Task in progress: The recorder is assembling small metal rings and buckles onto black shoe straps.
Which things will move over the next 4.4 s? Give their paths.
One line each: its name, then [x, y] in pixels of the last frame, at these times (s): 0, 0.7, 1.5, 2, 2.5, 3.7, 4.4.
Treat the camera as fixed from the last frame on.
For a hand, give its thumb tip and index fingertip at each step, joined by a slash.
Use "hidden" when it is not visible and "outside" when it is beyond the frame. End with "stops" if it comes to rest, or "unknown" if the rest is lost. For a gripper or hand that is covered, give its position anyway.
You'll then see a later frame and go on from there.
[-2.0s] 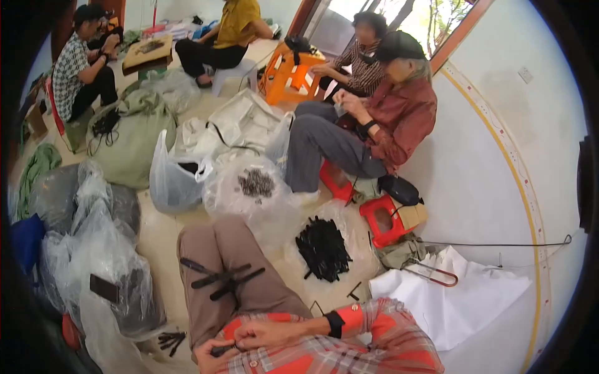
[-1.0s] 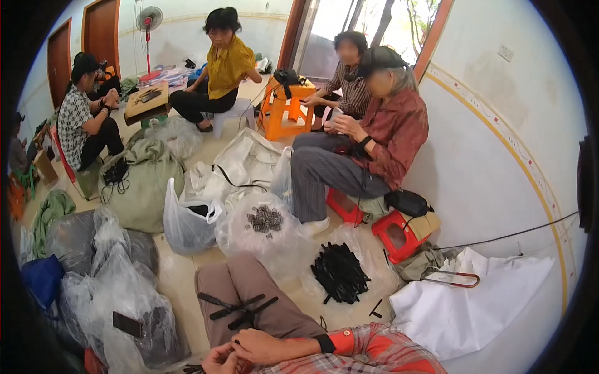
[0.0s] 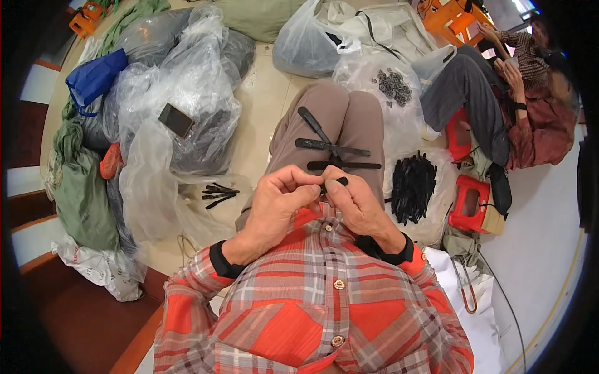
black shoe strap with metal buckle: [328, 185] [326, 200] [331, 189] [315, 182] [325, 166] [314, 176] [314, 196]
left hand: [314, 188]/[318, 185] [320, 195]/[328, 191] [328, 189]/[334, 192] [306, 200]/[314, 198] [316, 171]/[320, 168] [304, 181]/[308, 167] [309, 195]/[317, 187]
right hand: [330, 186]/[331, 194] [326, 200]/[332, 199] [325, 191]/[332, 192] [310, 197]/[320, 198] [332, 158]/[327, 177] [313, 197]/[320, 194] [322, 193]/[323, 188]

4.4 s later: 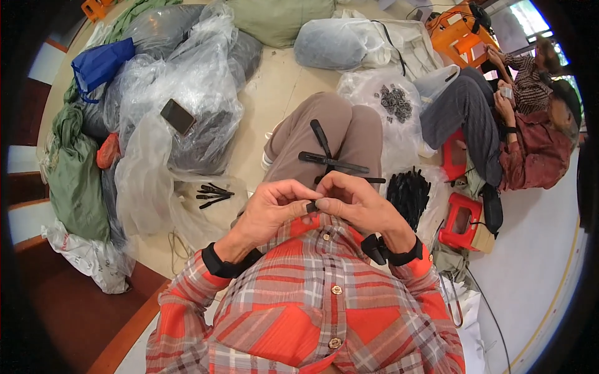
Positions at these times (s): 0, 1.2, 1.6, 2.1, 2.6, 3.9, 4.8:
black shoe strap with metal buckle: [313, 206] [315, 206] [316, 204] [325, 201] [324, 199] [323, 222] [313, 214]
left hand: [308, 204]/[316, 197] [302, 204]/[309, 195] [307, 206]/[311, 200] [318, 205]/[325, 205] [316, 202]/[322, 200] [314, 222]/[316, 213] [308, 224]/[311, 208]
right hand: [321, 204]/[322, 199] [322, 212]/[331, 194] [312, 209]/[318, 203] [323, 198]/[331, 204] [330, 190]/[333, 210] [322, 234]/[328, 231] [319, 221]/[318, 217]

